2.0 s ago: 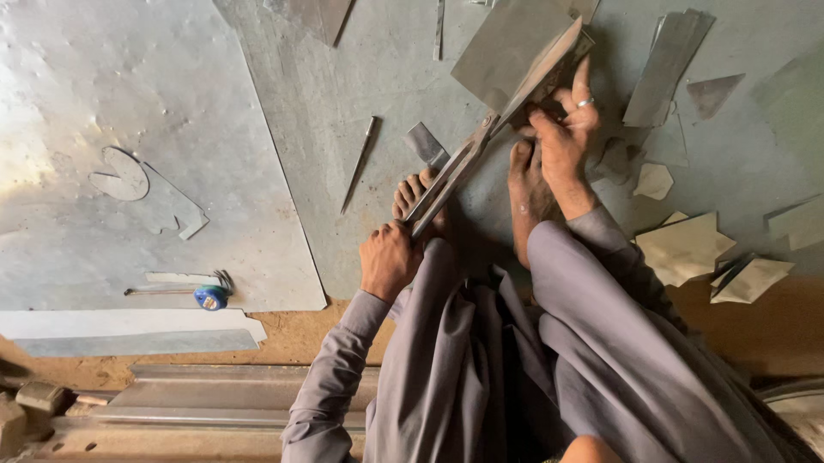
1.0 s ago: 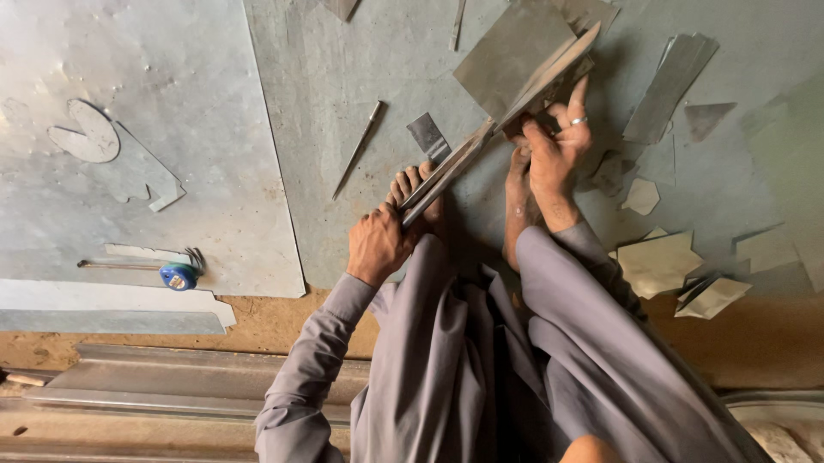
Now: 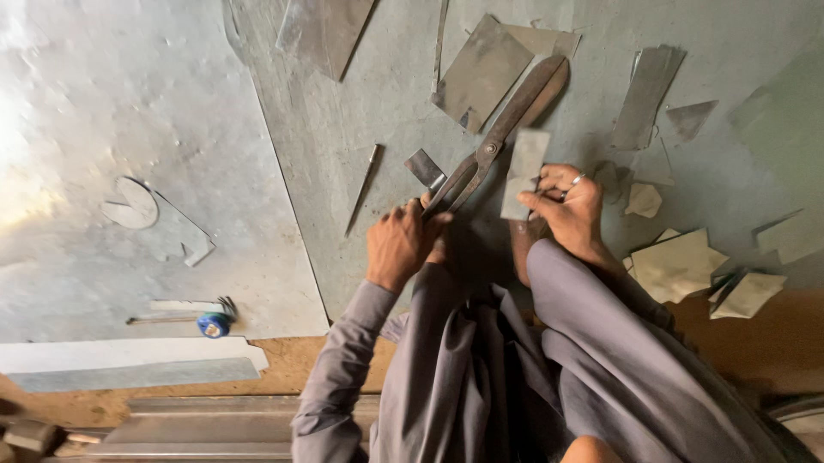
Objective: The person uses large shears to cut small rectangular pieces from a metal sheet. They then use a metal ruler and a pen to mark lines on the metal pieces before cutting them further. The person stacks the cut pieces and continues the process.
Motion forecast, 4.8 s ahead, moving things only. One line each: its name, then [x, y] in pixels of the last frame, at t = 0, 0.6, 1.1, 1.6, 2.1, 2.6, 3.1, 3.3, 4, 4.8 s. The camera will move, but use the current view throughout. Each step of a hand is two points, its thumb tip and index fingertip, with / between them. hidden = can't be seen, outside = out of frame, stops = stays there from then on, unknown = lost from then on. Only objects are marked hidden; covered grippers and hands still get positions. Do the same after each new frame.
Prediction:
large metal shears: [489, 150] [515, 102] [515, 102] [515, 102] [515, 102] [515, 102] [515, 102] [515, 102] [515, 102] [447, 151]
rectangular metal sheet: [483, 73] [483, 73] [438, 72] [466, 145] [477, 139] [479, 144] [481, 141] [481, 139] [481, 139] [558, 68]
small notched metal template: [520, 193] [450, 77] [418, 87] [403, 139] [492, 136] [495, 149] [498, 148] [498, 148] [496, 148] hidden
cut metal strip: [525, 170] [629, 113] [620, 107] stops
thin metal sliver: [439, 45] [439, 45] [489, 56] [461, 102] [503, 76] [536, 66] stops
left hand: [449, 220]/[415, 215] [480, 106]/[444, 74] [436, 106]/[416, 113] [430, 149]/[402, 141] [493, 176]/[480, 143] [491, 201]/[497, 147] [490, 202]/[501, 146] [489, 199]/[502, 146] [486, 196]/[497, 155] [377, 274]/[379, 259]
right hand: [524, 196]/[537, 175] [622, 144]/[646, 130] [537, 157]/[549, 139] [494, 157]/[503, 128] [504, 175]/[513, 129] [507, 177]/[517, 126] [510, 173]/[513, 126] [511, 174]/[514, 126] [503, 175]/[514, 123] [587, 79]/[589, 78]

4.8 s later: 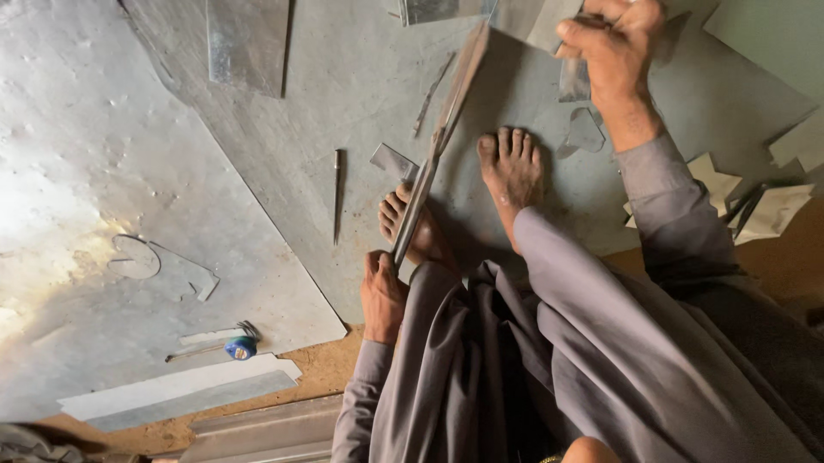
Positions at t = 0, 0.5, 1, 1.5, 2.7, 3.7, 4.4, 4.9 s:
large metal shears: [439, 139] [451, 135] [457, 137] [457, 133] [450, 123] [445, 130] [479, 82] [479, 82]
rectangular metal sheet: [534, 19] [477, 53] [479, 65] [478, 66] [494, 33] [454, 43] stops
small notched metal template: hidden hidden hidden hidden hidden [522, 104] [432, 54] [442, 49]
cut metal strip: hidden hidden hidden hidden hidden [511, 116] [612, 37] [613, 53]
left hand: [397, 275]/[396, 260] [430, 264]/[425, 250] [426, 268]/[427, 251] [426, 270]/[427, 249] [429, 244]/[409, 246] [442, 235]/[414, 252] [458, 89]/[415, 75] [444, 87]/[419, 69]
right hand: [568, 25]/[570, 22] [508, 82]/[541, 10] [514, 86]/[542, 17] [513, 88]/[544, 21] [511, 90]/[541, 13] [525, 139]/[543, 83] [607, 72]/[639, 44] [519, 126]/[532, 102]

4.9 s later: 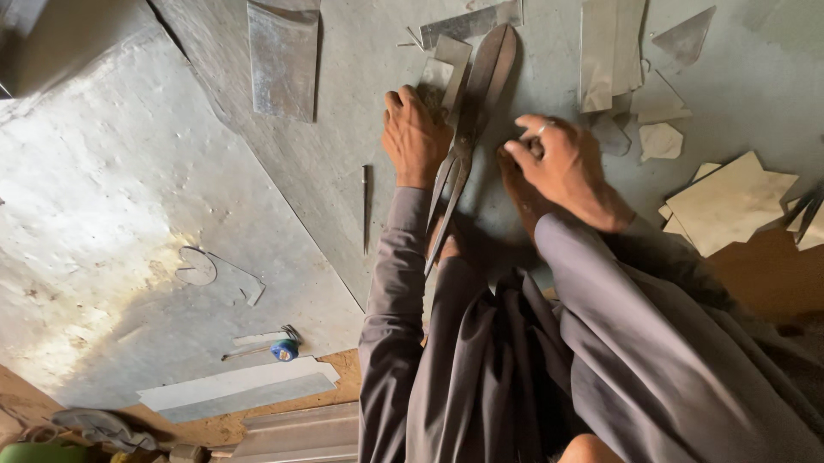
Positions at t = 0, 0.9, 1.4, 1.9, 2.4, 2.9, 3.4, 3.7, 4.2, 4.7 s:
large metal shears: [463, 144] [463, 144] [463, 144] [463, 144] [463, 144] [463, 144] [437, 158] stops
rectangular metal sheet: [449, 67] [473, 146] [478, 142] [479, 140] [479, 137] [482, 131] [526, 56] [514, 48] [503, 72] [504, 71]
small notched metal template: [435, 80] [470, 147] [478, 143] [480, 149] [479, 148] [482, 140] [530, 60] hidden hidden hidden
left hand: [440, 114]/[415, 100] [487, 184]/[453, 154] [487, 201]/[476, 152] [495, 199]/[479, 152] [495, 203]/[481, 151] [497, 198]/[482, 150] [417, 295]/[414, 281] [428, 296]/[421, 274] [439, 293]/[441, 285] [436, 293]/[440, 283]
right hand: [511, 146]/[522, 123] [489, 169]/[484, 119] [502, 171]/[490, 118] [502, 169]/[488, 122] [501, 164]/[485, 119] [495, 170]/[488, 116] [544, 57]/[563, 26] [532, 49]/[545, 24] [509, 96]/[527, 31] [504, 99]/[525, 31]

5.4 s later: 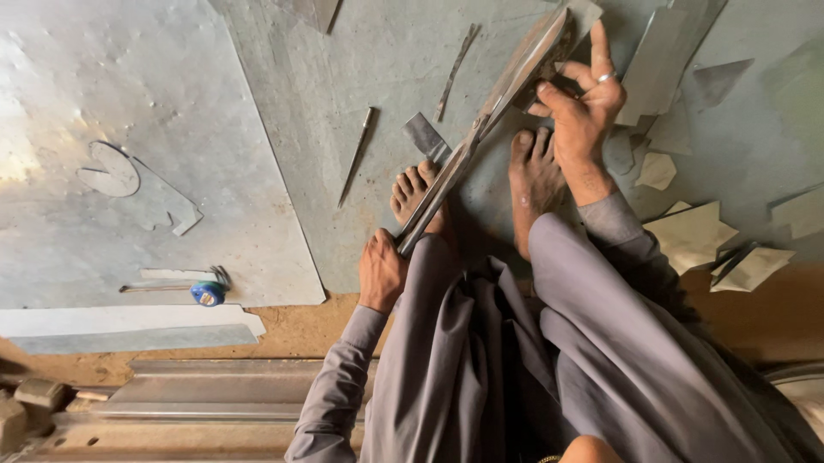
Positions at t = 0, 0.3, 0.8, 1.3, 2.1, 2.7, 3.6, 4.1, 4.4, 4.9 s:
large metal shears: [482, 125] [484, 122] [481, 125] [481, 124] [466, 59] stops
rectangular metal sheet: [556, 54] [558, 52] [536, 80] [536, 86] [493, 151] [632, 61] hidden hidden hidden hidden
small notched metal template: hidden hidden hidden hidden [478, 132] [442, 150] [463, 157] [466, 159] [475, 140] [492, 113]
stack of metal strips: [669, 58] [669, 58] [669, 58] [669, 58] [669, 58] [658, 52] [622, 56] [626, 51] [689, 64] [611, 97]
left hand: [405, 242]/[389, 243] [411, 240]/[389, 241] [417, 242]/[396, 242] [416, 235]/[396, 237] [478, 153]/[472, 142] [439, 144]/[423, 160] [461, 149]/[442, 162] [466, 149]/[446, 161] [469, 135]/[450, 146] [504, 148]/[482, 112]
right hand: [548, 88]/[597, 22] [548, 86]/[597, 25] [525, 112]/[570, 56] [523, 111]/[558, 58] [500, 175]/[510, 146] [600, 68]/[676, 35] [582, 63]/[637, 44] [591, 85]/[613, 71] [626, 78]/[642, 72] [572, 119]/[573, 102]

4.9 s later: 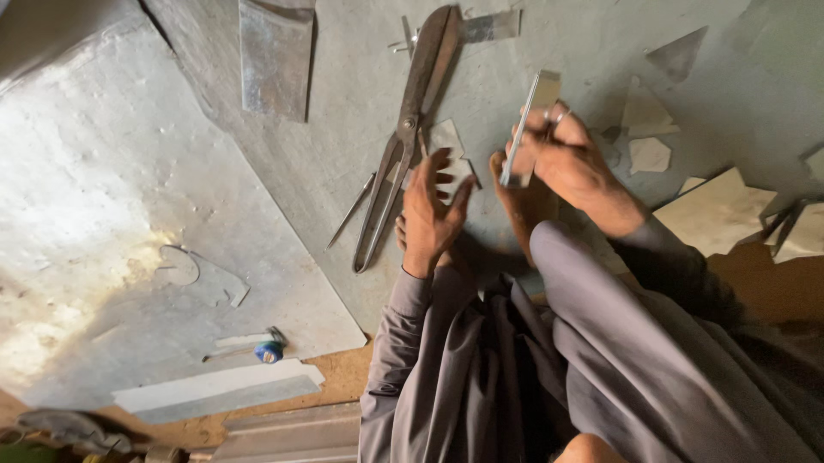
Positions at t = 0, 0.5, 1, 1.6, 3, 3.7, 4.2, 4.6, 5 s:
stack of metal strips: [530, 129] [505, 237] [507, 244] [518, 241] [515, 242] [518, 239] [506, 222] [569, 77] [598, 56]
left hand: [474, 181]/[449, 153] [515, 247]/[500, 172] [516, 256]/[497, 175] [512, 254]/[497, 177] [517, 251]/[495, 187] [508, 249]/[489, 184] [494, 230]/[477, 164] [468, 198]/[441, 164] [416, 173]/[386, 146]
right hand: [530, 139]/[528, 123] [505, 267]/[492, 245] [508, 275]/[496, 257] [504, 202]/[507, 179] [509, 167]/[526, 144] [510, 172]/[528, 146] [518, 253]/[494, 221] [546, 113]/[571, 83] [601, 75]/[612, 49]

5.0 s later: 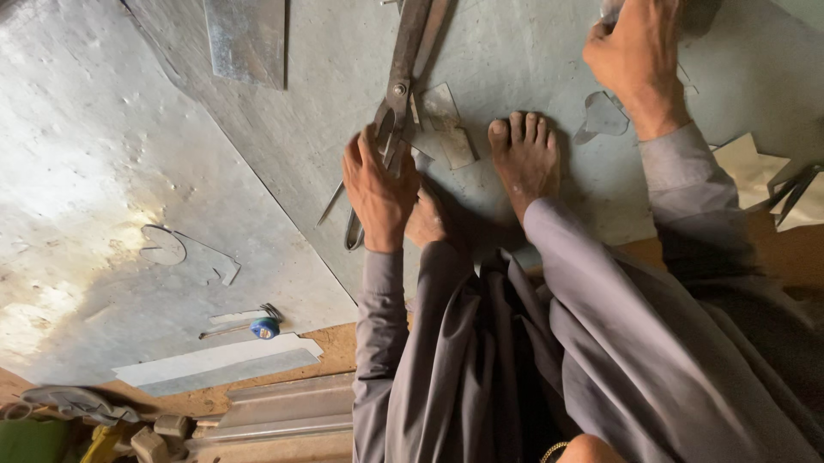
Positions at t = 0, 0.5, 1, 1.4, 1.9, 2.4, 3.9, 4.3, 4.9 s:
large metal shears: [400, 90] [387, 95] [321, 115] [329, 113] stops
stack of metal strips: [610, 13] [625, 25] [614, 40] [526, 133] [509, 160] [505, 159] [500, 160] [506, 154] [508, 171]
left hand: [406, 153]/[372, 123] [395, 132]/[370, 119] [353, 145]/[343, 145] [525, 157]/[484, 90] [509, 169]/[476, 100] [495, 172]/[469, 105] [487, 173]/[465, 109] [481, 170]/[469, 123] [501, 139]/[500, 120]
right hand: [614, 35]/[627, 4] [636, 18]/[639, 18] [611, 32]/[613, 25] [530, 160]/[509, 119] [519, 190]/[504, 168] [529, 178]/[501, 148] [524, 172]/[503, 145] [540, 161]/[513, 153] [552, 129]/[509, 130]

